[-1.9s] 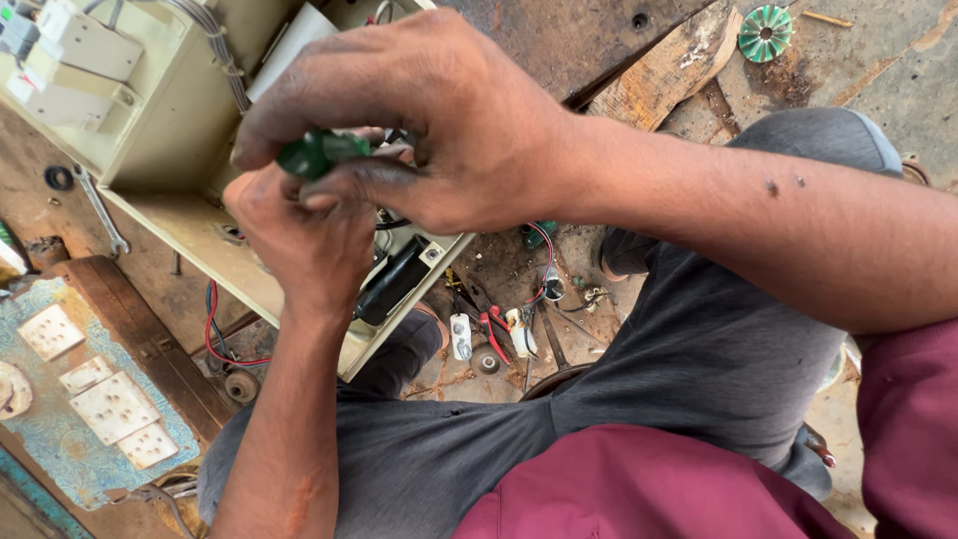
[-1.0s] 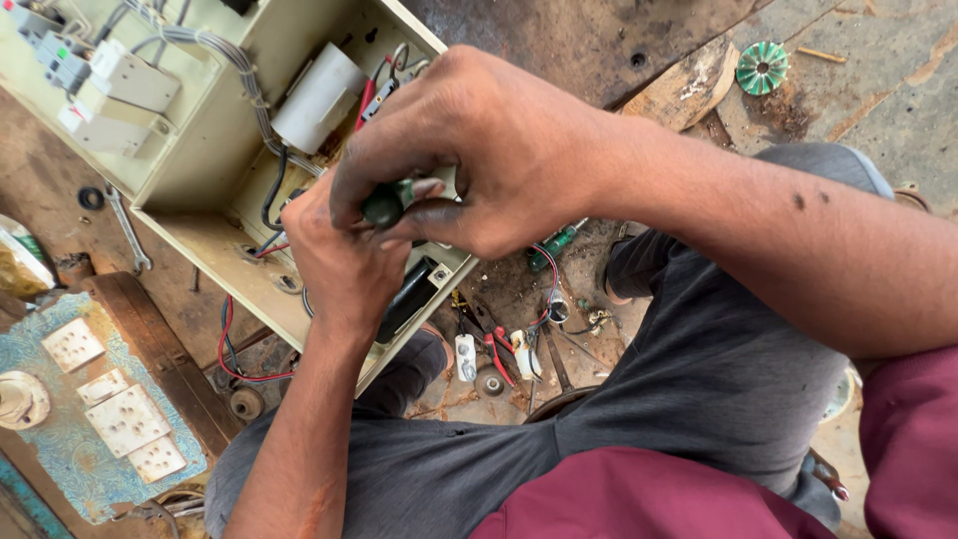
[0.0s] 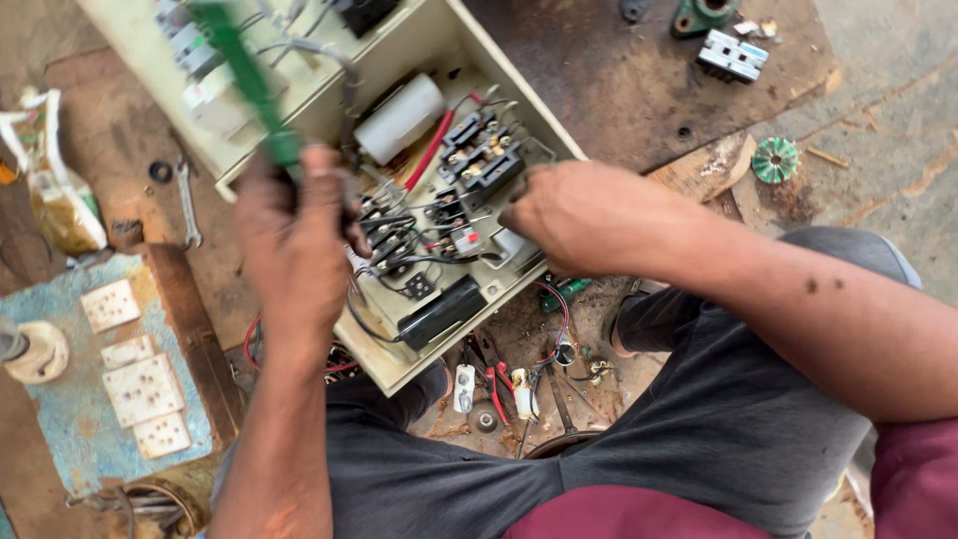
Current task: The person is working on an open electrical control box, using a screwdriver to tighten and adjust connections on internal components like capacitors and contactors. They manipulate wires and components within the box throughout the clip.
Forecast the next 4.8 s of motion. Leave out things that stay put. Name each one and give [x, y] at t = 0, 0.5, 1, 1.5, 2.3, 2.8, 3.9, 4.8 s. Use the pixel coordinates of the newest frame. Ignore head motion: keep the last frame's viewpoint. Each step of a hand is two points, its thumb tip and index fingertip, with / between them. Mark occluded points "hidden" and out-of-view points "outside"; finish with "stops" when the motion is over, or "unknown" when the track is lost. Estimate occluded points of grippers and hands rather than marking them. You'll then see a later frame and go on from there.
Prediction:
large green-handled screwdriver: [266, 112] [333, 128] [359, 123] [395, 139] [456, 208] [445, 223] [450, 203] [442, 229]
grey relay with red button: [464, 238] [464, 238] [464, 238] [464, 238] [451, 267] [445, 281] [453, 260] hidden
left hand: [321, 151]/[333, 162] [353, 153]/[339, 162] [369, 151]/[357, 158] [403, 175]/[394, 168] [463, 273]/[415, 222] [432, 269]/[408, 226] [444, 226]/[418, 216] [483, 218]/[474, 208]
right hand: [563, 228]/[538, 220] [543, 250]/[520, 213] [550, 244]/[527, 194] [549, 222]/[555, 206] [532, 243]/[528, 200] [530, 239]/[543, 202] [532, 224]/[551, 207] [533, 237]/[537, 206]

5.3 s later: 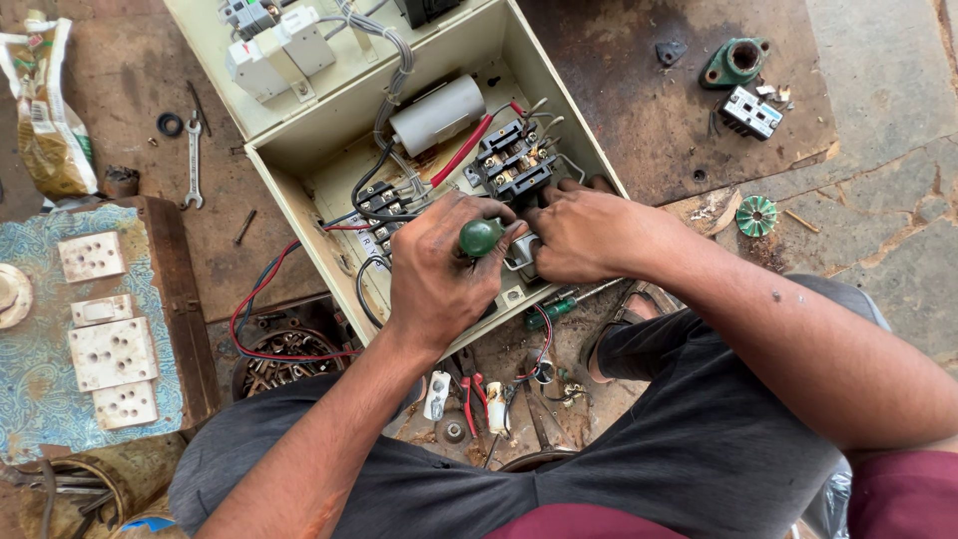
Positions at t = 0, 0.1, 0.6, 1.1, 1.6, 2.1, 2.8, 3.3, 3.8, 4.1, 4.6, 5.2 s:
large green-handled screwdriver: [479, 238] [474, 238] [486, 221] [489, 192] [494, 184] [451, 186] [477, 189] [465, 199] [453, 205] [444, 197] [494, 183] [447, 212]
grey relay with red button: hidden hidden hidden hidden hidden [505, 252] [498, 249] [481, 260] [478, 262] [485, 251] [510, 236] [497, 266]
left hand: [523, 230]/[508, 213] [520, 229]/[504, 212] [526, 217]/[511, 203] [525, 205]/[514, 198] [529, 199]/[511, 193] [510, 185]/[497, 175] [507, 256]/[464, 185] [489, 276]/[446, 217] [484, 281]/[430, 210] [465, 258]/[427, 215] [518, 255]/[471, 195] [465, 270]/[428, 239]
right hand: [549, 245]/[557, 227] [549, 238]/[562, 231] [543, 228]/[559, 222] [544, 227]/[554, 219] [551, 230]/[557, 226] [551, 212]/[550, 219] [527, 205]/[542, 211] [510, 189]/[544, 210] [507, 202]/[553, 212] [533, 215]/[561, 211] [636, 108]/[605, 114] [504, 172]/[501, 169]

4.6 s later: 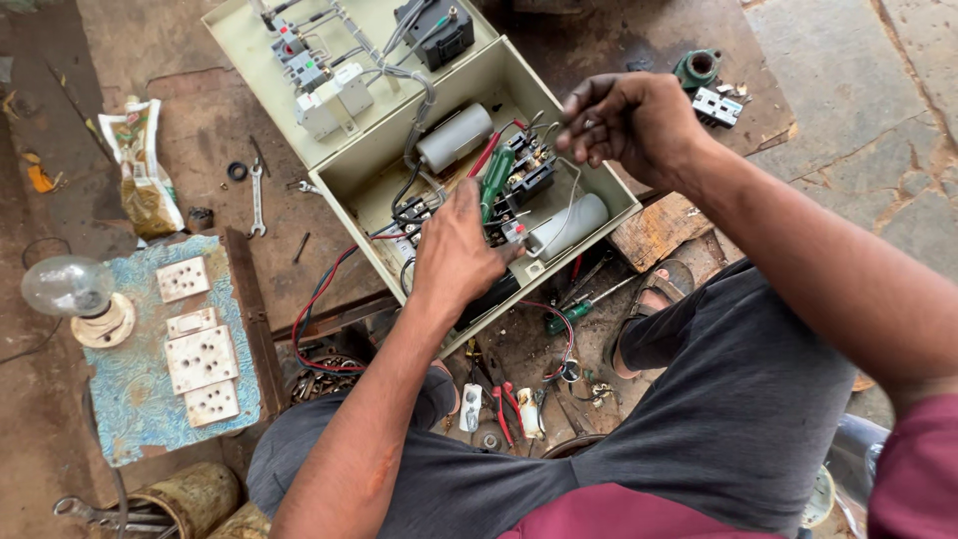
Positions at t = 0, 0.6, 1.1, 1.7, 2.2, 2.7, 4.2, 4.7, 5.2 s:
large green-handled screwdriver: [491, 187] [455, 213] [456, 208] [457, 204] [458, 193] [460, 191] [467, 190] [448, 188] [449, 193]
grey relay with red button: [510, 231] [502, 255] [502, 253] [506, 244] [504, 246] [506, 244] [500, 247] [486, 265] [486, 261]
short stiff wire piece: hidden hidden hidden [627, 64] [746, 104] [727, 102] hidden hidden hidden
left hand: [519, 247]/[473, 200] [475, 263]/[440, 237] [463, 266]/[444, 240] [472, 249]/[451, 237] [475, 233]/[452, 223] [480, 228]/[452, 215] [508, 232]/[461, 222] [482, 233]/[440, 224] [486, 227]/[443, 224]
right hand: [597, 110]/[573, 117] [499, 182]/[497, 180] [473, 177]/[492, 183] [621, 79]/[615, 69] [748, 96]/[748, 95] [737, 96]/[726, 88] [723, 88]/[721, 76] [573, 179]/[590, 188] [552, 143]/[567, 156]

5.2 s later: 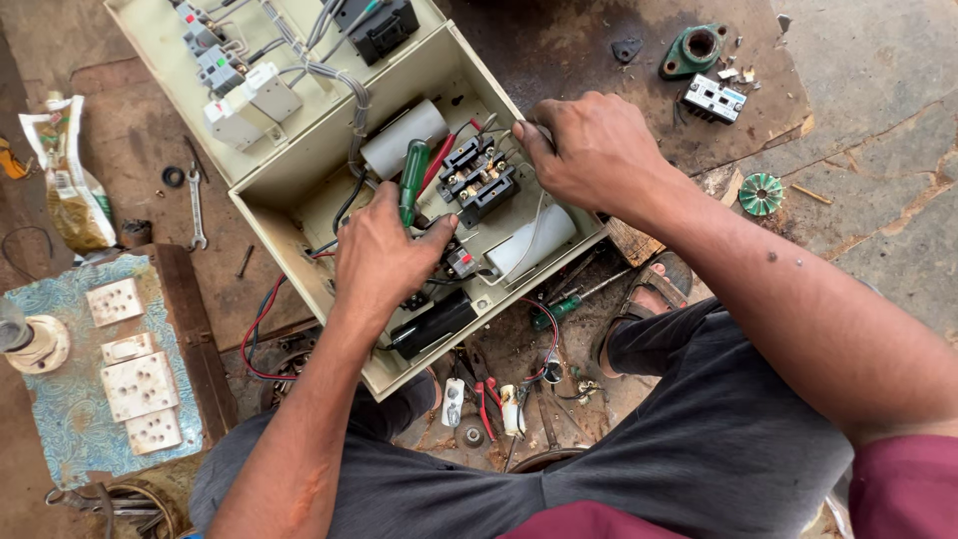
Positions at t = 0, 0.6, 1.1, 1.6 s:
large green-handled screwdriver: [410, 186] [224, 209] [153, 144] [138, 117]
beige metal control box with hinged lid: [401, 183] [401, 194] [395, 206] [404, 203]
left hand: [452, 223]/[407, 219] [291, 217]/[241, 235] [188, 136]/[199, 145] [186, 116]/[170, 100]
right hand: [520, 126]/[544, 137] [525, 156]/[540, 138] [522, 164]/[534, 153] [528, 159]/[525, 137]

